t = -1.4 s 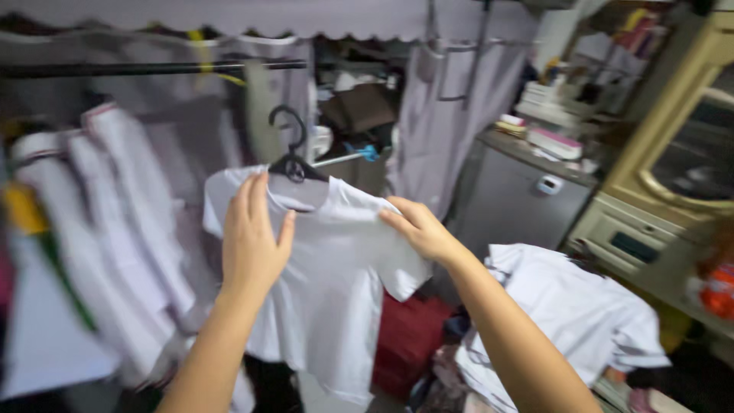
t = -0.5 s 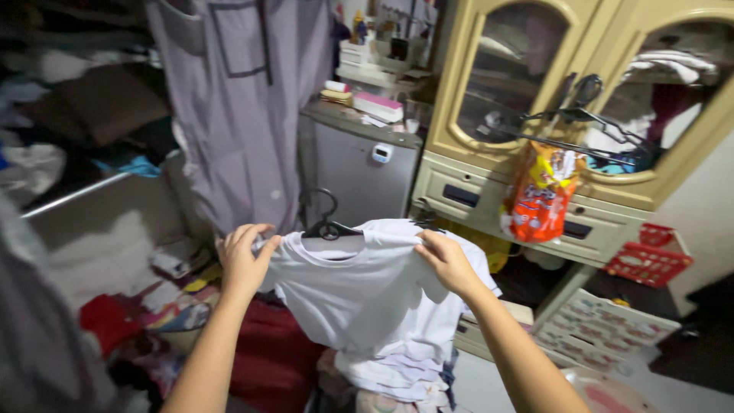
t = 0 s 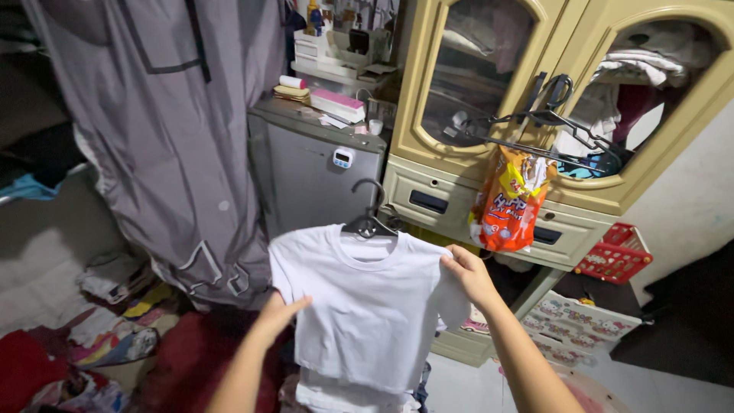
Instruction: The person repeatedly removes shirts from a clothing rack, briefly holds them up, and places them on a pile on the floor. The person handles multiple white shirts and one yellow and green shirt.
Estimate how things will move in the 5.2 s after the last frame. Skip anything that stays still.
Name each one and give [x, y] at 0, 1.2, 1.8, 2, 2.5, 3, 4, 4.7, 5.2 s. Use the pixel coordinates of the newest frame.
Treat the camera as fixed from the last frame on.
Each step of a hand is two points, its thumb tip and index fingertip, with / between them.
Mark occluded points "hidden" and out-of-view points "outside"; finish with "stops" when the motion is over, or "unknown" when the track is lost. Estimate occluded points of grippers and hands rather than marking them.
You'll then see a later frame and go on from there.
white crew-neck T-shirt on hanger: [367, 307] [363, 300] [383, 300] stops
left hand: [307, 296]/[301, 283] [315, 304]/[303, 275] [260, 331]/[246, 297] [212, 349]/[197, 315] outside outside unknown
right hand: [442, 259]/[439, 260] [407, 261]/[417, 234] [352, 271]/[365, 234] [310, 282]/[321, 242] [127, 370]/[122, 306] outside unknown

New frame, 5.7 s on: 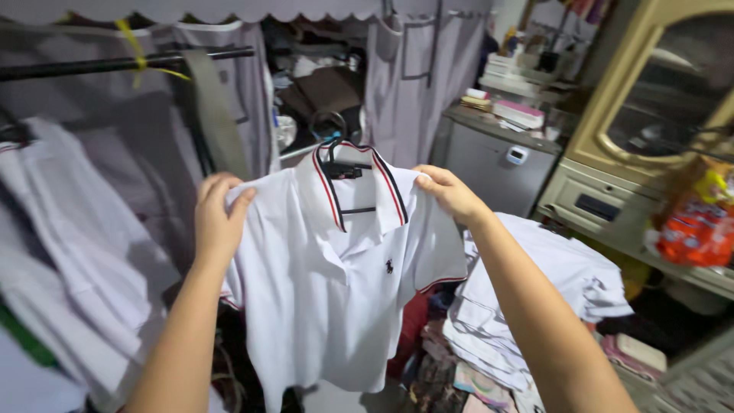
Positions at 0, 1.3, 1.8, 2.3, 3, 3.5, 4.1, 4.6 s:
white polo with red and navy trim on hanger: [333, 275] [353, 305] [375, 285] [396, 281] [385, 294] stops
white T-shirt with red label on hanger: [86, 229] [86, 229] [86, 229] [86, 229] [86, 229] [86, 229] [86, 229] [124, 225]
left hand: [252, 191]/[239, 183] [312, 241]/[295, 217] [348, 251]/[346, 236] [365, 270]/[363, 256] [360, 260]/[359, 245] [327, 259]/[316, 232] [173, 247]/[118, 212] [144, 262]/[65, 225]
right hand: [418, 178]/[406, 184] [414, 248]/[418, 246] [424, 249]/[427, 248] [432, 245]/[441, 241] [413, 244]/[426, 223] [366, 237]/[378, 208] [165, 221]/[150, 191] [164, 166]/[166, 151]

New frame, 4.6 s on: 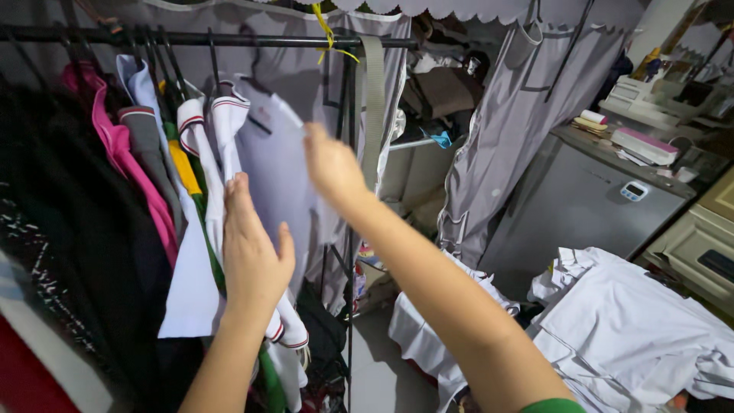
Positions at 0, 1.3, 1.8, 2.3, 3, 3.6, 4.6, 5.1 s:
white T-shirt with red label on hanger: [279, 189] [522, 321] [585, 342] [593, 334] [591, 337] [622, 337] stops
white polo with thin red stripes on hanger: [235, 189] [235, 189] [235, 189] [235, 189] [235, 189] [235, 189] [235, 189] [270, 213]
left hand: [282, 226]/[237, 179] [496, 243]/[490, 237] [539, 302]/[525, 295] [557, 289]/[541, 267] [543, 298]/[539, 270] [497, 263]/[502, 237] [289, 220]/[270, 177] [256, 233]/[225, 181]
right hand: [306, 140]/[309, 127] [641, 306]/[646, 298] [716, 338]/[717, 337] [714, 325]/[719, 327] [641, 305]/[675, 294] [580, 249]/[617, 224] [296, 200]/[298, 163] [290, 146]/[296, 150]

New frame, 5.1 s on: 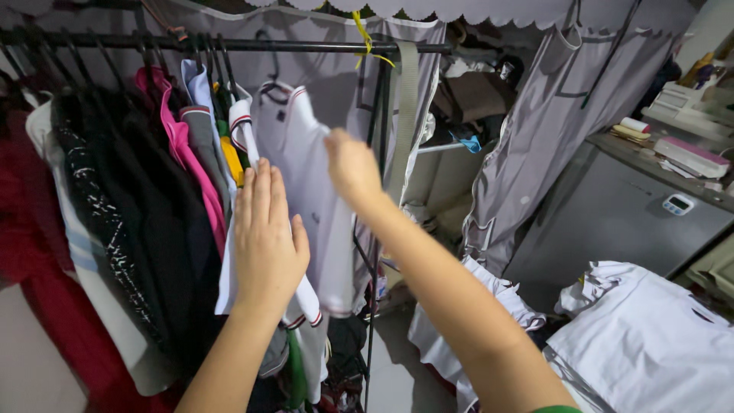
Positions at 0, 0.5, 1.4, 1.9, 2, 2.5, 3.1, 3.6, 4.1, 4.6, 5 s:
white polo with thin red stripes on hanger: [307, 201] [372, 226] [483, 279] [467, 297] [463, 296] [469, 300] [477, 314] [470, 326] stops
left hand: [295, 218]/[271, 168] [312, 218]/[289, 167] [404, 254]/[395, 241] [389, 261]/[382, 251] [394, 259]/[387, 249] [411, 264]/[412, 256] [449, 290]/[449, 274] [452, 280]/[453, 263] [448, 268]/[451, 247] [429, 258]/[431, 227] [371, 235]/[369, 195]
right hand: [328, 140]/[332, 144] [433, 140]/[434, 141] [609, 219]/[595, 218] [568, 271]/[562, 267] [557, 275]/[552, 271] [539, 275]/[537, 273] [532, 284]/[554, 277] [515, 275]/[537, 260] [516, 264]/[545, 241] [485, 244]/[510, 211] [393, 202]/[400, 169]

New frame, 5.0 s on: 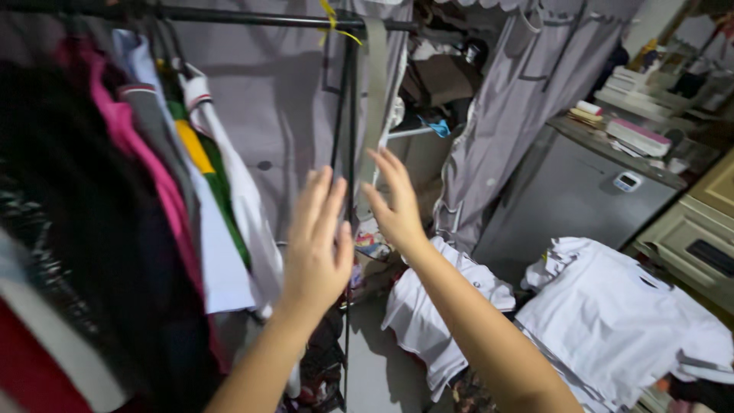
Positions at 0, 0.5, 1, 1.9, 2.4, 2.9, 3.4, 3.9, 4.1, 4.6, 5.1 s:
white polo with bold striped collar on hanger: [243, 201] [243, 201] [280, 202] [384, 257] [424, 278] [438, 279] [434, 274] [439, 273] [444, 284] [445, 299] [445, 299]
left hand: [343, 224]/[339, 181] [259, 224]/[209, 168] [265, 226]/[222, 174] [348, 194]/[334, 153] [373, 252]/[339, 229] [383, 272]/[372, 275] [376, 276]/[368, 274] [393, 263]/[385, 252] [415, 274]/[408, 258] [419, 284]/[413, 268] [422, 279]/[421, 260]
right hand: [364, 188]/[370, 152] [209, 127]/[201, 115] [268, 115]/[283, 121] [473, 181]/[470, 179] [532, 223]/[524, 224] [541, 224]/[534, 224] [518, 242]/[514, 243] [514, 241]/[510, 243] [502, 244]/[499, 247] [498, 250]/[518, 241] [493, 249]/[514, 237]

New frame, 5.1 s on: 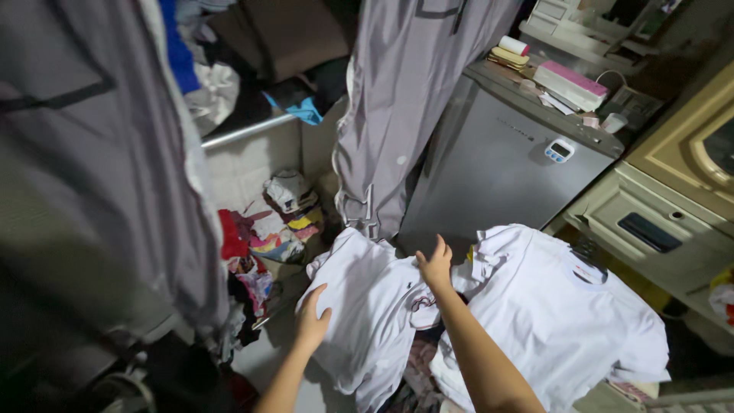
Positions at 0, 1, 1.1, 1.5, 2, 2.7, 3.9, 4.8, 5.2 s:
yellow shirt with green trim on hanger: hidden hidden hidden hidden outside outside outside [297, 373] outside
green garment with yellow patches on hanger: hidden hidden hidden hidden hidden hidden outside [513, 407] outside
left hand: [328, 310]/[324, 286] outside outside unknown
right hand: [416, 251]/[440, 231] [174, 321]/[189, 257] [86, 351]/[77, 281] unknown

